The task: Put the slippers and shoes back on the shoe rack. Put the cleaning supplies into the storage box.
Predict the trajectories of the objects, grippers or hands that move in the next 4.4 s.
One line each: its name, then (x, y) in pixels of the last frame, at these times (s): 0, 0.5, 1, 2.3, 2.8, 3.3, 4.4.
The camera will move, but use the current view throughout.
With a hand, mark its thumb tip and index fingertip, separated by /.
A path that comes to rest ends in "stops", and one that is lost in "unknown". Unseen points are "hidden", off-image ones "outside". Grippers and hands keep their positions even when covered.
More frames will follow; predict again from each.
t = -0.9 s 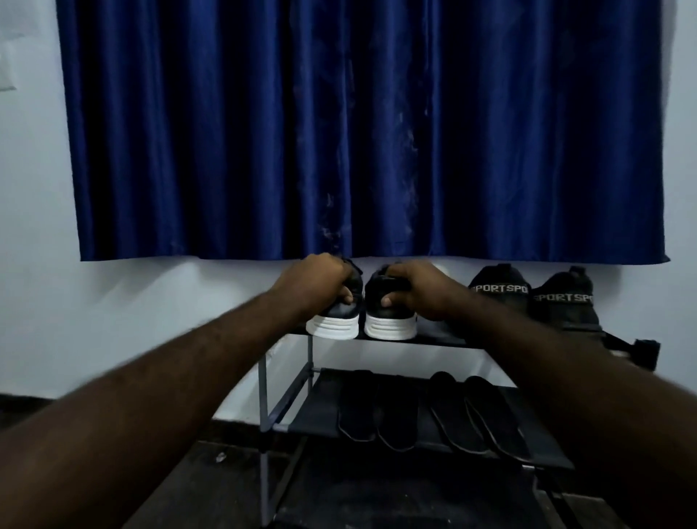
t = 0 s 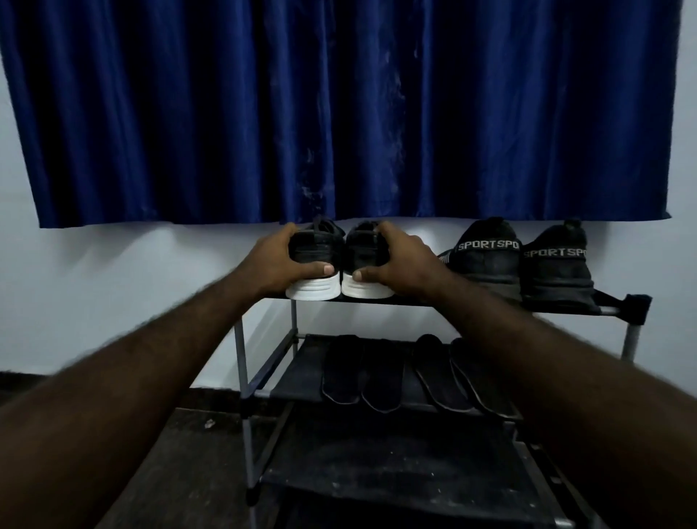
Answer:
left hand: (332, 268)/(314, 242) (392, 300)/(391, 254) (585, 522)/(577, 497) outside outside outside outside
right hand: (353, 276)/(366, 234) (401, 312)/(404, 261) outside/(591, 524) outside unknown

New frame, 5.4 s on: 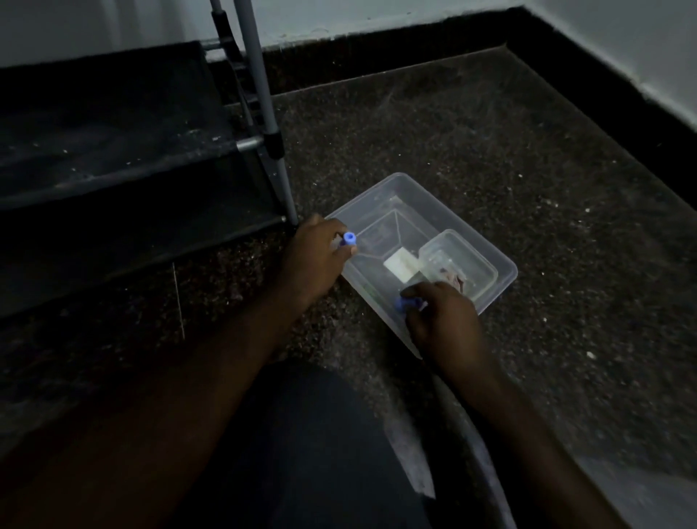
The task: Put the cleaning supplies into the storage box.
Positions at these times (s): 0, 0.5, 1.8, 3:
small bottle with blue cap: (408, 304) (354, 243) (360, 231) (360, 231)
small clear plastic container: (457, 266) (457, 266) (395, 219) (337, 138)
large clear plastic storage box: (414, 260) (414, 260) (408, 256) (339, 148)
left hand: (350, 250)/(346, 242) (348, 253)/(332, 242) (350, 260)/(330, 211) (345, 249)/(327, 211)
right hand: (408, 308)/(400, 296) (354, 248)/(351, 238) (388, 234)/(418, 184) (330, 215)/(341, 200)

